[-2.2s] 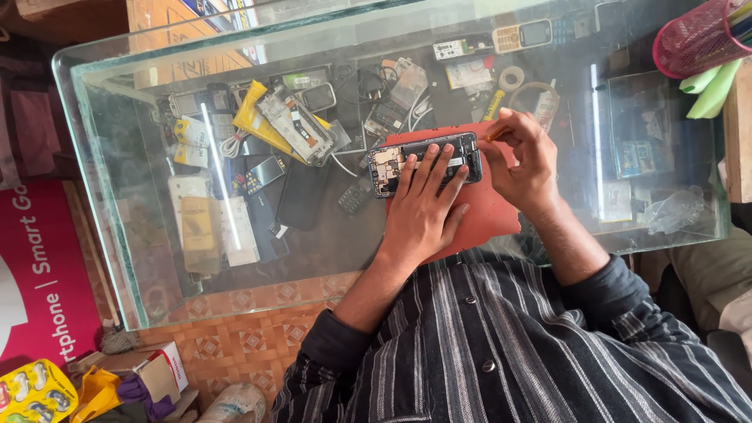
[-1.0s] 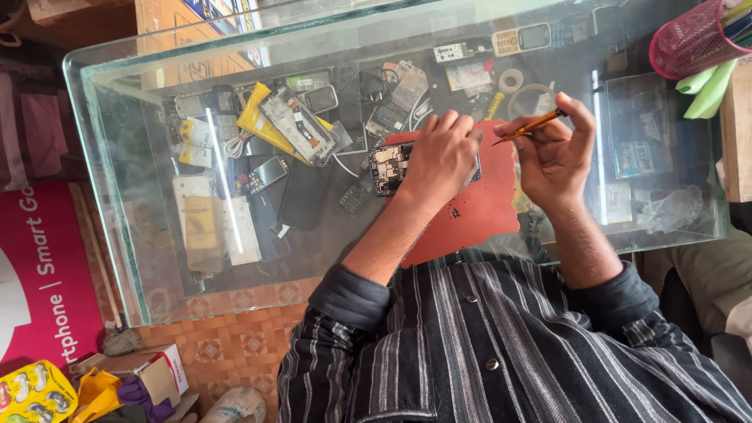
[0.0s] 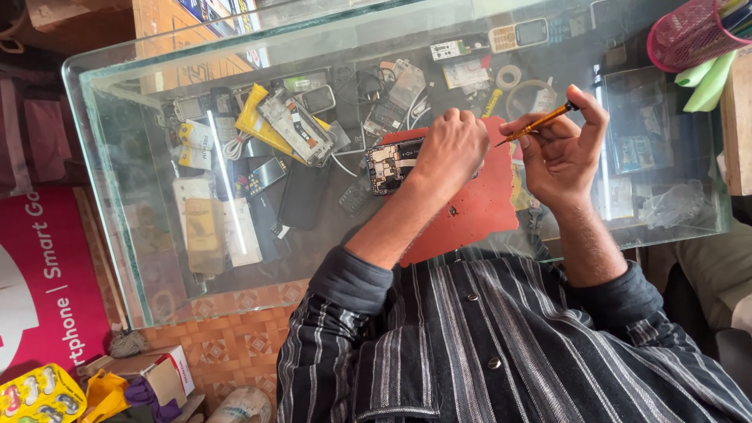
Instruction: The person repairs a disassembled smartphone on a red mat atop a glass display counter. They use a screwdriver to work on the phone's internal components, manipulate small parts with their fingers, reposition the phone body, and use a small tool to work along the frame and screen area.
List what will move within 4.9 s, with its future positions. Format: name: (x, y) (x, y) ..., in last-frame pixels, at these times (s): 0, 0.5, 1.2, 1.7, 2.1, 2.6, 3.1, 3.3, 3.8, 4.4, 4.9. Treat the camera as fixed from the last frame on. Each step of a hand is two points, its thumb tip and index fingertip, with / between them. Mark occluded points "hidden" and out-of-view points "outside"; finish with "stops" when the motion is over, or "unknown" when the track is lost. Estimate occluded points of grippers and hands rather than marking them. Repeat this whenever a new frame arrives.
orange screwdriver: (536, 125) (515, 131) (497, 135) (472, 151) (439, 198) (485, 196) (502, 178) (515, 152) (493, 141) stops
left hand: (467, 148)/(463, 136) (452, 207)/(453, 197) (434, 196)/(436, 186) (441, 195)/(438, 184) (439, 198)/(437, 184) (437, 190)/(435, 179) (438, 189)/(424, 165) (442, 187)/(409, 154) (445, 186)/(391, 147) (445, 187)/(391, 146) unknown
right hand: (524, 134)/(569, 95) (505, 145)/(545, 102) (485, 150)/(519, 122) (463, 155)/(475, 142) (465, 169)/(449, 158) (481, 203)/(507, 185) (503, 187)/(514, 179) (510, 157)/(517, 147) (483, 147)/(512, 133) (484, 145)/(511, 133) (481, 147)/(505, 134)

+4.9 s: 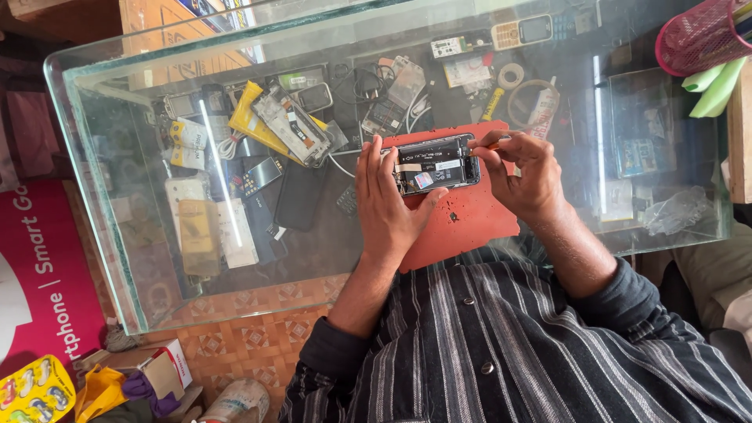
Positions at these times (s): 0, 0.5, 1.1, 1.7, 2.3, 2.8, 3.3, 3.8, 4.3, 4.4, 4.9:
orange screwdriver: (493, 145) (475, 146) (471, 150) (474, 143) (476, 141) (512, 126) (515, 125) (490, 127) (486, 131) (482, 134) (478, 135)
right hand: (482, 150)/(507, 138) (458, 149)/(473, 125) (467, 157)/(478, 131) (474, 155)/(482, 124) (476, 158)/(481, 128) (503, 139)/(536, 102) (504, 138)/(539, 95) (478, 142)/(512, 112) (478, 143)/(505, 121) (474, 143)/(496, 122) (470, 140)/(485, 122)

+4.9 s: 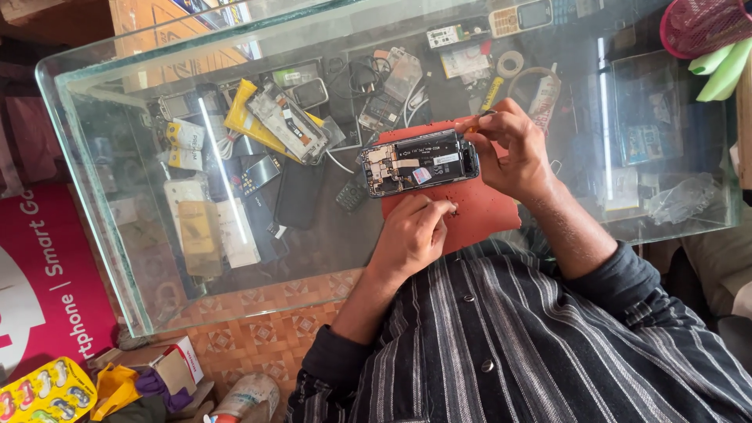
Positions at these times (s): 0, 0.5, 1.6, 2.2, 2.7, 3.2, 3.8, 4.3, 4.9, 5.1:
orange screwdriver: (477, 127) (468, 136) (464, 134) (465, 132) (499, 112) (498, 106) (483, 113) (478, 121) (473, 127) (483, 115)
left hand: (436, 217)/(448, 207) (432, 210)/(442, 198) (468, 186)/(461, 142) (468, 186)/(462, 143) (458, 154)/(449, 140) (454, 135)/(449, 131) (454, 137)/(450, 131) (449, 194)/(450, 187) (431, 201)/(436, 190) (451, 193)/(446, 162)
right hand: (469, 132)/(483, 114) (473, 146)/(480, 129) (467, 141)/(471, 110) (473, 145)/(474, 108) (493, 122)/(517, 83) (486, 122)/(526, 79) (477, 126)/(502, 98) (468, 129)/(489, 109) (474, 137)/(481, 116) (464, 125)/(481, 94)

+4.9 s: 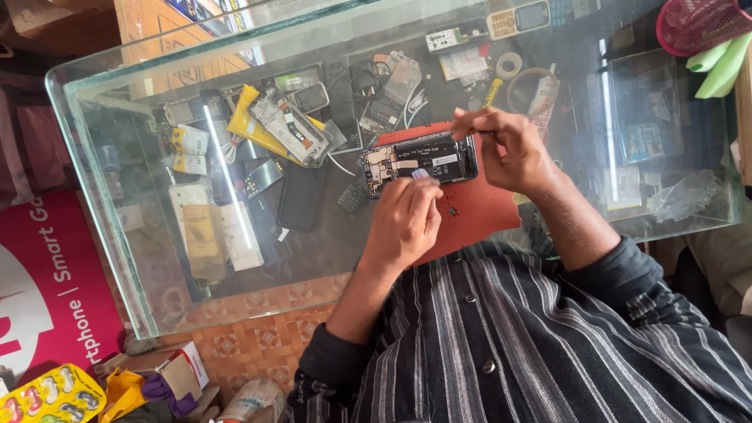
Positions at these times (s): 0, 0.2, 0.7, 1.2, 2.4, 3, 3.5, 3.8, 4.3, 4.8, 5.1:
orange screwdriver: (471, 127) (480, 115) (473, 122) (472, 124) (535, 103) (565, 78) (669, 65) (677, 82) stops
left hand: (431, 202)/(436, 191) (452, 193)/(446, 162) (462, 185)/(461, 148) (461, 184)/(460, 148) (459, 126)/(460, 124) (449, 181)/(449, 175) (443, 211)/(445, 202) (442, 197)/(428, 155) (438, 195)/(413, 142) (438, 196)/(419, 143) (438, 195)/(426, 143)
right hand: (473, 137)/(479, 116) (464, 125)/(480, 95) (469, 136)/(483, 103) (472, 130)/(479, 99) (521, 112)/(563, 70) (568, 100)/(600, 59) (662, 121)/(663, 104) (520, 149)/(523, 124) (468, 187)/(466, 130) (467, 188)/(467, 136) (464, 186)/(475, 137)

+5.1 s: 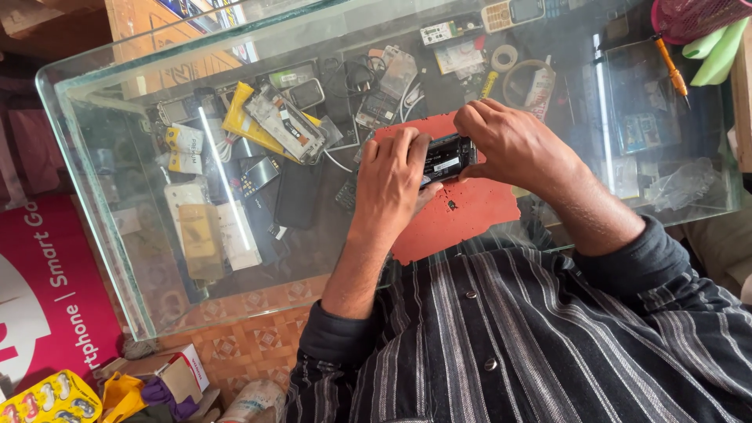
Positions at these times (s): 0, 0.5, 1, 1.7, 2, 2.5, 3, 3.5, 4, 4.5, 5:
opened smartphone: (418, 163) (420, 162) (419, 162) (418, 160) (418, 160) (417, 159) (418, 161) (420, 166) (418, 184) stops
left hand: (436, 189)/(422, 137) (436, 187)/(428, 133) (448, 185)/(427, 137) (456, 157)/(425, 151) (456, 156)/(425, 145) (453, 158)/(462, 127) (451, 160)/(459, 131) (453, 163)/(462, 137) (453, 181)/(456, 158) (455, 197)/(455, 178) (459, 190)/(455, 174)
right hand: (462, 179)/(472, 130) (463, 179)/(478, 132) (464, 179)/(479, 134) (462, 177)/(478, 136) (462, 179)/(479, 134) (460, 179)/(475, 129) (546, 112)/(562, 92) (480, 177)/(486, 137) (468, 193)/(486, 173) (479, 196)/(490, 190) (474, 193)/(490, 183)

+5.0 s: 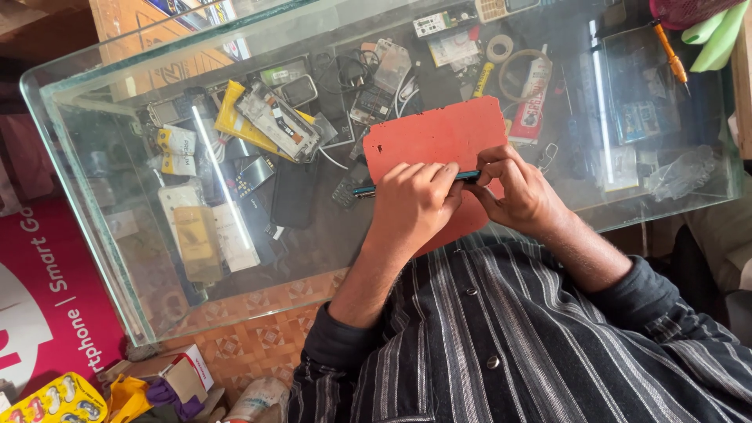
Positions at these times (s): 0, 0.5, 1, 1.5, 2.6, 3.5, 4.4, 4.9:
opened smartphone: (417, 183) (414, 177) (429, 171) (432, 178) stops
small black phone speaker module: hidden hidden (441, 126) (431, 127) (440, 132) (443, 134) (447, 133) (498, 122)
left hand: (457, 185)/(452, 168) (454, 173)/(444, 163) (419, 140)/(420, 132) (430, 143)/(430, 131) (430, 147)/(422, 124) stops
right hand: (472, 188)/(488, 176) (469, 182)/(482, 162) (469, 147)/(467, 116) (452, 145)/(449, 122) (458, 140)/(441, 123) (451, 153)/(444, 134) (448, 153)/(448, 124) (496, 138)/(507, 108)

